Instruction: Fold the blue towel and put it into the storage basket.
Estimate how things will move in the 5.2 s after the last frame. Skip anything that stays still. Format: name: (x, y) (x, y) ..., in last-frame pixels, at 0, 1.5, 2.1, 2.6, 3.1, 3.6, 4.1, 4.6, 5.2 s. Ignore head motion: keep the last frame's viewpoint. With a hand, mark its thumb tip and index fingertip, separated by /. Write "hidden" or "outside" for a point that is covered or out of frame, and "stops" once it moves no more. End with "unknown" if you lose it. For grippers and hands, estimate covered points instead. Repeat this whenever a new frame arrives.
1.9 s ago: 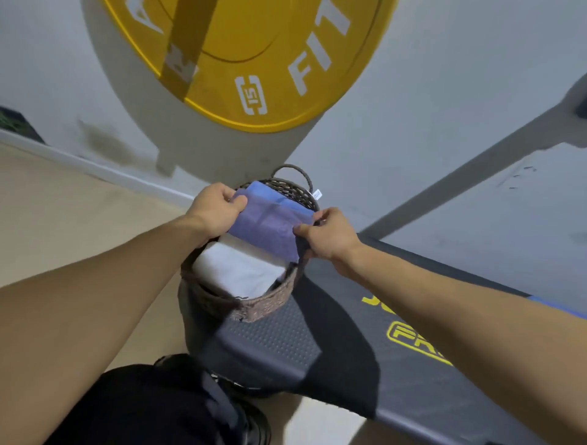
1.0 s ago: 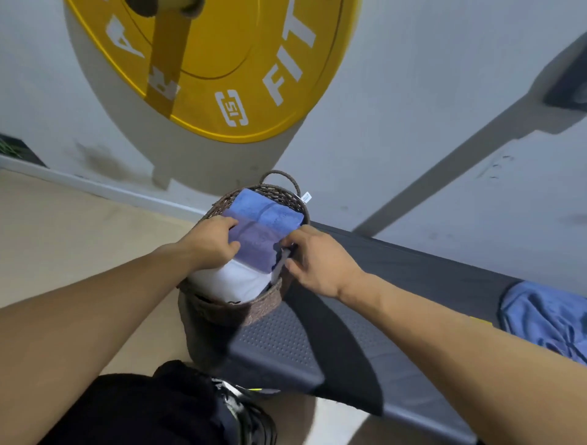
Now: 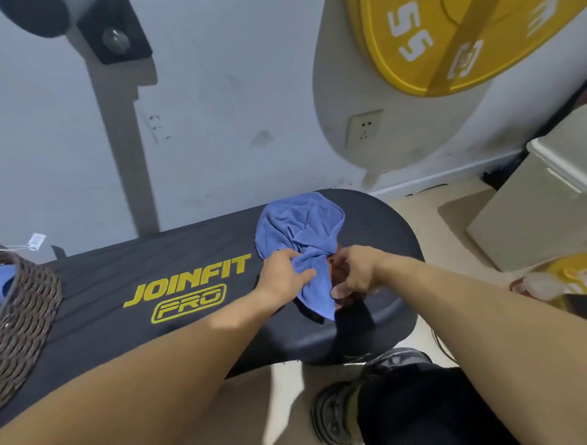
blue towel: (301, 243) (73, 320) (18, 318) (127, 316) (66, 327) (71, 328) (82, 329) (69, 329) outside
left hand: (311, 271)/(300, 268) (105, 241)/(105, 277) (61, 272)/(83, 275) (98, 295)/(77, 304) (145, 308)/(146, 262) (113, 271)/(94, 286) (96, 285)/(92, 286) (74, 343)/(69, 331) (56, 253)/(44, 252)
right hand: (333, 295)/(336, 276) (117, 260)/(120, 268) (94, 276)/(104, 273) (239, 301)/(240, 282) (149, 263)/(155, 260) (190, 320)/(197, 288) (178, 315)/(180, 321) (129, 282)/(130, 276) (53, 246)/(76, 282)

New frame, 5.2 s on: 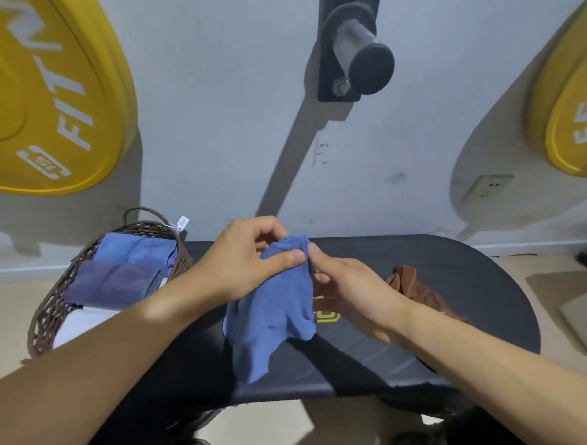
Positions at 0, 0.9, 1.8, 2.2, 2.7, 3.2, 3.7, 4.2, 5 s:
blue towel: (271, 305) (289, 344) (350, 368) (327, 383) (301, 342) (299, 321) (303, 315) (304, 318) (314, 320)
left hand: (303, 255)/(291, 252) (293, 298)/(288, 277) (288, 332)/(254, 328) (341, 383)/(343, 337) (284, 288)/(279, 311) (241, 270)/(226, 292) (260, 297)/(239, 288) (278, 364)/(264, 368) (274, 309)/(263, 309)
right hand: (302, 249)/(289, 279) (290, 272)/(295, 291) (410, 323)/(422, 327) (320, 355)/(343, 337) (361, 397)/(354, 382) (376, 315)/(383, 319) (341, 301)/(355, 277) (333, 346)/(345, 345) (359, 326)/(372, 345)

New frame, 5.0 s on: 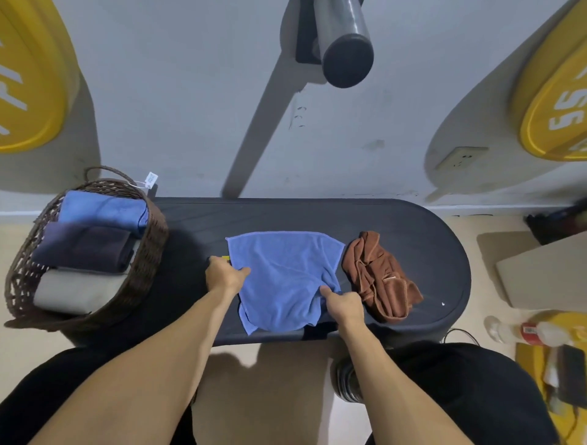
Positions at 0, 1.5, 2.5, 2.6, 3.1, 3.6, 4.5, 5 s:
blue towel: (283, 280) (284, 261) (283, 261) (282, 260) (282, 260) (290, 263) (291, 306) (290, 303)
left hand: (247, 269)/(236, 269) (238, 247)/(240, 260) (247, 258)/(248, 270) (261, 282)/(260, 282) (270, 299)/(260, 303) (291, 313)/(276, 315) (275, 369)/(276, 381) (299, 403)/(293, 387)
right hand: (321, 287)/(332, 300) (332, 255)/(335, 264) (327, 271)/(337, 274) (315, 284)/(321, 295) (311, 287)/(317, 292) (291, 306)/(291, 306) (308, 374)/(307, 381) (289, 378)/(293, 378)

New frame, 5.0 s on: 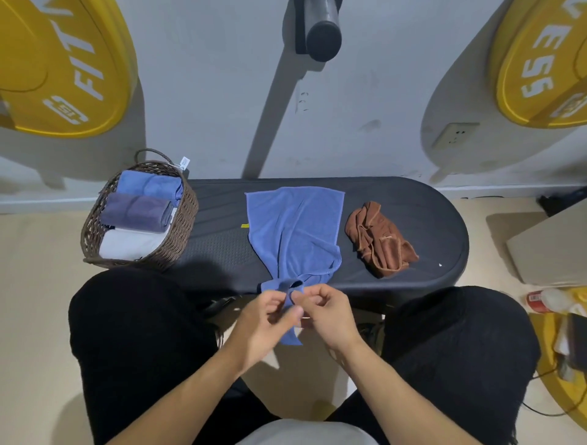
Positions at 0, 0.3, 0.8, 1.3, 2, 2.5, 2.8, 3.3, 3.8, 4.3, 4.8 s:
blue towel: (295, 246) (294, 246) (294, 254) (293, 250) (297, 234) (293, 235) (293, 235) (292, 234) (292, 243) (291, 245) (280, 244)
left hand: (300, 310)/(296, 303) (291, 304)/(278, 318) (289, 321)/(268, 333) (275, 283)/(253, 302) (251, 196)/(234, 204) (257, 225)/(250, 224) (261, 268)/(254, 264) (259, 272)/(250, 270) (246, 287)/(240, 287) (245, 290)/(244, 295) (242, 294)/(237, 298)
right hand: (293, 295)/(296, 299) (313, 288)/(304, 280) (317, 332)/(320, 332) (322, 303)/(341, 308) (336, 197)/(342, 200) (335, 193)/(344, 185) (334, 255)/(339, 255) (320, 278)/(325, 276) (347, 276)/(350, 269) (263, 200)/(261, 195) (244, 196)/(247, 196)

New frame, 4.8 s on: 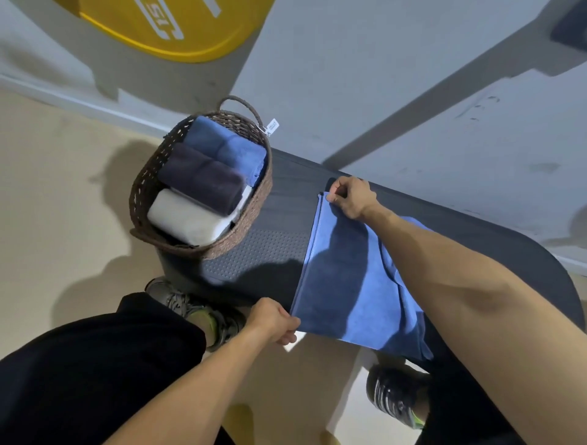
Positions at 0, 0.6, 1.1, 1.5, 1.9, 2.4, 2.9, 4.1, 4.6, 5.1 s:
blue towel: (356, 275) (350, 283) (322, 264) (330, 258) (330, 260) (339, 262) (338, 264) (339, 272) (342, 272) (337, 267)
left hand: (296, 321)/(290, 325) (289, 330)/(280, 326) (243, 283)/(237, 276) (333, 262)/(328, 228) (321, 276)/(328, 230) (319, 277)/(327, 231) (300, 305)/(292, 285) (292, 326)/(283, 314) (308, 296)/(298, 279) (318, 298)/(318, 252)
right hand: (330, 196)/(334, 199) (320, 201)/(329, 200) (308, 166)/(315, 165) (408, 241)/(416, 242) (398, 233)/(403, 243) (393, 274)/(405, 303) (379, 334)/(383, 335) (388, 362)/(386, 365) (388, 348)/(399, 353) (353, 262)/(367, 261)

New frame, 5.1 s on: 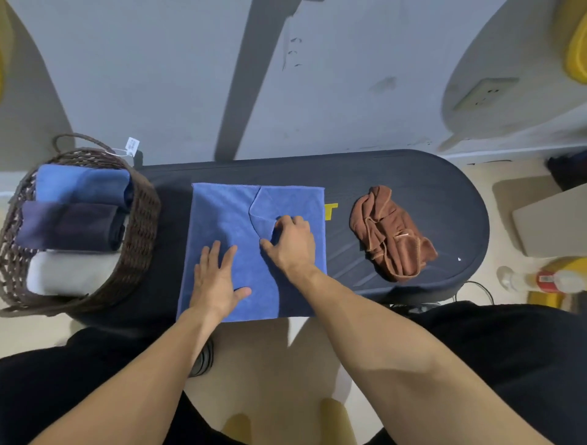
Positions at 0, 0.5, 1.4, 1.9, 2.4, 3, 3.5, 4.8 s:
blue towel: (255, 250) (256, 251) (255, 254) (258, 259) (252, 264) (253, 262) (262, 274) (261, 287)
left hand: (247, 287)/(230, 245) (246, 285)/(231, 244) (249, 291)/(243, 269) (260, 329)/(256, 312) (298, 305)/(298, 287) (262, 319)/(260, 316) (192, 329)/(195, 328) (199, 301)/(201, 308)
right hand: (263, 240)/(277, 233) (325, 195)/(328, 201) (328, 303)/(334, 311) (316, 311)/(319, 313) (312, 293)/(323, 287) (313, 289)/(316, 292) (328, 304)/(329, 315) (318, 273)/(325, 279)

